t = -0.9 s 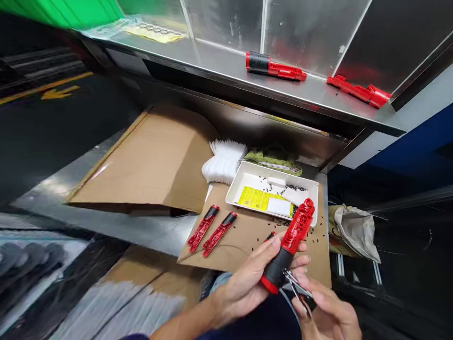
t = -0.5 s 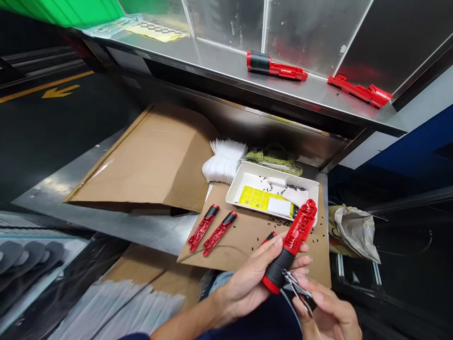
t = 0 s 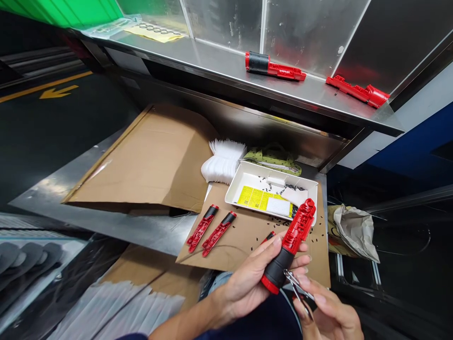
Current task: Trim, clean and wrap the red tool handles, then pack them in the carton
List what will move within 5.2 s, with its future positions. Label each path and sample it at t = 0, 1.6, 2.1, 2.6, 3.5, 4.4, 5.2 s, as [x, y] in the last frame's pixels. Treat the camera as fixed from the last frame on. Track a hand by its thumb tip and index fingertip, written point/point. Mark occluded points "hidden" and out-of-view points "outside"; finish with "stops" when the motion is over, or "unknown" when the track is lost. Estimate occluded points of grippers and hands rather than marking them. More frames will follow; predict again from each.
red tool handle with black grip: [290, 246] [293, 248] [292, 247] [293, 246] [294, 244] [269, 241] [233, 233]
red tool handle with black grip: [267, 239] [267, 239] [267, 239] [267, 239] [267, 239] hidden [263, 252]
metal nail clippers: [300, 290] [302, 288] [305, 289] [309, 289] [317, 290] [352, 281] [334, 287]
left hand: [285, 239]/[299, 239] [287, 237]/[303, 241] [285, 236]/[301, 238] [287, 236]/[303, 238] [288, 236]/[302, 236] [267, 252]/[273, 230] [280, 241]/[277, 229]
right hand: [297, 308]/[308, 305] [304, 302]/[314, 303] [301, 304]/[318, 298] unknown

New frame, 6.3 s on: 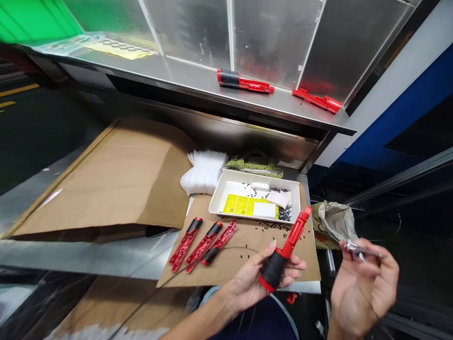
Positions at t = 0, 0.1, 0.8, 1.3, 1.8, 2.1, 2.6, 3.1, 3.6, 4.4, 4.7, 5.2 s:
metal nail clippers: [362, 251] [331, 273] [293, 288] [293, 287] [297, 289] [299, 290] [297, 290] [304, 291] [297, 290] [300, 289] [298, 290] [327, 274]
left hand: [280, 240]/[298, 261] [278, 240]/[296, 248] [270, 240]/[286, 258] [278, 242]/[288, 261] [277, 241]/[291, 260] [279, 241]/[292, 262] [281, 244]/[289, 249] [281, 244]/[289, 248] [285, 246]/[295, 242] [280, 242]/[293, 263] [281, 242]/[294, 261] [279, 259]/[291, 248]
right hand: [367, 264]/[372, 252] [335, 280]/[349, 265] [289, 306]/[303, 299] [294, 303]/[305, 296] unknown

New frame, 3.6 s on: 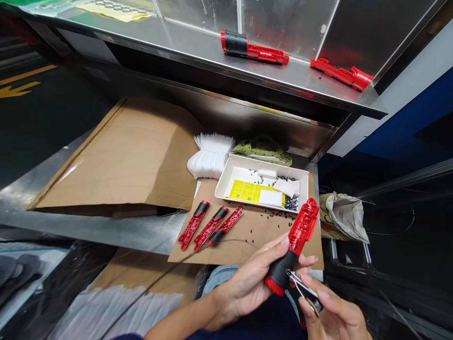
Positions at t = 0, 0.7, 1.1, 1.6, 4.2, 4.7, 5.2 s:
metal nail clippers: [303, 287] [306, 287] [304, 288] [334, 270] hidden hidden hidden
left hand: [293, 240]/[303, 236] [287, 235]/[301, 260] [288, 235]/[302, 258] [285, 253]/[297, 241] unknown
right hand: [300, 300]/[316, 296] [303, 305]/[317, 299] [302, 300]/[317, 297] [334, 270]/[342, 256] unknown

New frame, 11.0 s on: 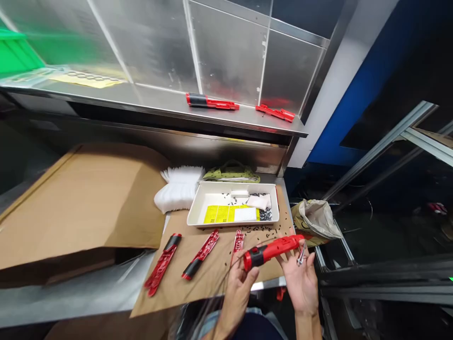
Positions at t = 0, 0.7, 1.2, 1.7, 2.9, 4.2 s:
red tool handle with black grip: [273, 250] [266, 281] [260, 288] [258, 286] [261, 275] [267, 275]
metal nail clippers: [301, 255] [330, 292] [288, 328] [278, 333] [287, 319] [283, 320]
left hand: [263, 268]/[258, 243] [263, 272]/[278, 275] [255, 281]/[270, 260] [254, 276]/[270, 260] [259, 263]/[273, 248] [267, 266]/[275, 247]
right hand: [314, 252]/[300, 239] [332, 306]/[328, 281] outside/[300, 333] outside [286, 338]/[293, 322] [284, 338]/[293, 324]

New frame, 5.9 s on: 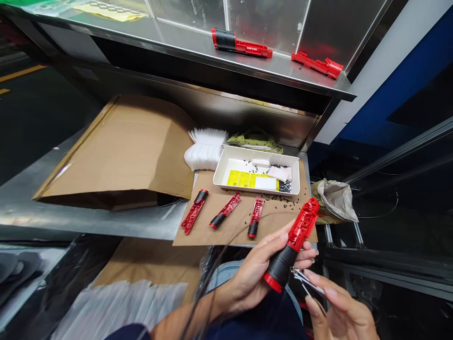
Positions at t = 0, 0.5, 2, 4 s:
red tool handle with black grip: [292, 246] [292, 244] [232, 216] [232, 216]
red tool handle with black grip: [195, 212] [195, 212] [187, 207] [439, 316]
metal nail clippers: [309, 283] [302, 280] hidden [404, 319]
left hand: [292, 234]/[301, 218] [292, 236]/[298, 217] [217, 201]/[210, 195] [327, 254]/[336, 271]
right hand: [308, 302]/[321, 296] [303, 293]/[312, 293] unknown

